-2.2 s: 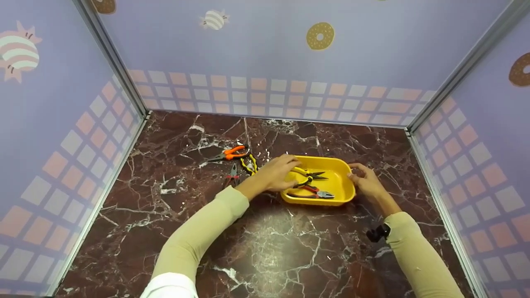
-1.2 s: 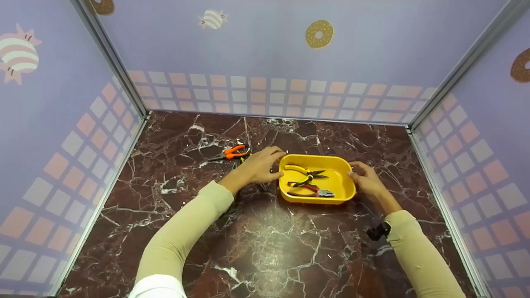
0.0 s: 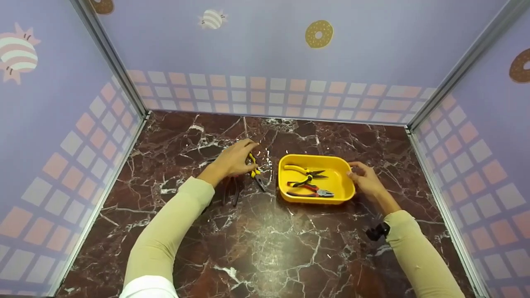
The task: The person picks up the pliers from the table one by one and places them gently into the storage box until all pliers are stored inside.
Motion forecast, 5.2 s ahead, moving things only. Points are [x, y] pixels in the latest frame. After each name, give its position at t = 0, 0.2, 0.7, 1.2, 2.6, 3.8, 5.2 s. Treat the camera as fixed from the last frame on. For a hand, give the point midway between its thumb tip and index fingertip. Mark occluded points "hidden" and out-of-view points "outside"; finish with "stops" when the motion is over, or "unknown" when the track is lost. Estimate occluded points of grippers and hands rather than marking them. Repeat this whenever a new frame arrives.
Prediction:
orange and black handled pliers: [234, 153] [234, 153] [234, 153] [234, 153] [242, 149] [237, 147] [254, 144]
left hand: [255, 151] [253, 149] [248, 148] [239, 149] [235, 148] [232, 147] [249, 144]

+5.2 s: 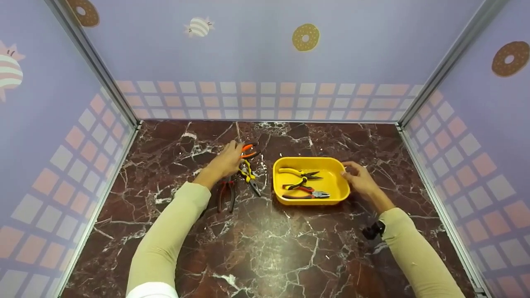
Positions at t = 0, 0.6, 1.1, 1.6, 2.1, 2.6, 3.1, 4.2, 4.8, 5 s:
orange and black handled pliers: [244, 151] [257, 154] [265, 157] [271, 157] [279, 156] [289, 157] [302, 162] [318, 174] [320, 179] [320, 180]
left hand: [242, 149] [257, 152] [265, 155] [271, 155] [278, 154] [289, 153] [301, 159] [317, 171] [318, 177] [317, 180]

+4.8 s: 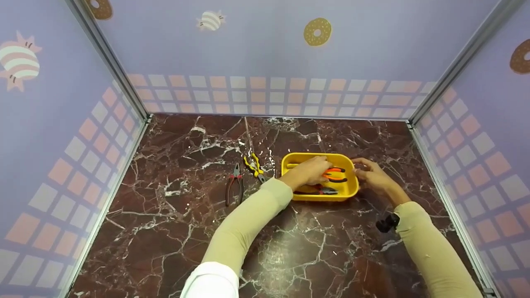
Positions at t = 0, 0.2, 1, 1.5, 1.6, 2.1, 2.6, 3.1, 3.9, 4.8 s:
left hand: [327, 173] [325, 176] [324, 178] [324, 176] [322, 175] [319, 172] [313, 168] [304, 165] [287, 155] [267, 154]

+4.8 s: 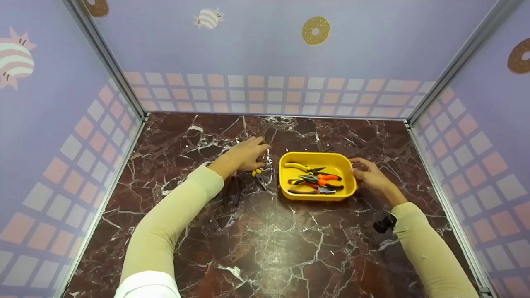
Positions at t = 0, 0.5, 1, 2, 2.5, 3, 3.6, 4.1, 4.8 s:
yellow and black pliers with silver jaws: [256, 172] [256, 172] [256, 172] [256, 170] [260, 170] [260, 170] [254, 167] [254, 165] [258, 157]
left hand: [265, 153] [256, 157] [253, 161] [254, 164] [255, 166] [254, 165] [249, 162] [247, 159] [248, 154]

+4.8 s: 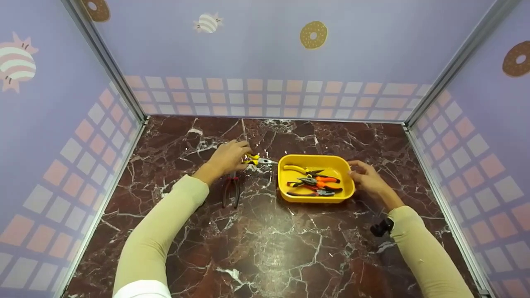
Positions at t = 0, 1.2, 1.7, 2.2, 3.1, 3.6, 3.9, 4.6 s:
yellow and black pliers with silver jaws: [255, 160] [272, 154] [287, 153] [296, 154] [311, 157] [321, 160] [322, 163] [322, 166]
left hand: [247, 156] [265, 151] [280, 150] [289, 152] [304, 155] [314, 158] [315, 161] [315, 165]

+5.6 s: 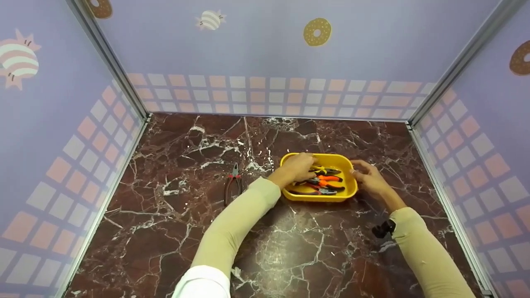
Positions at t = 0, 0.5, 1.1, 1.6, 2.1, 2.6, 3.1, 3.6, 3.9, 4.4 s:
left hand: [313, 168] [311, 165] [298, 158] [287, 154] [274, 152] [263, 153] [258, 155] [248, 158] [241, 165] [235, 173]

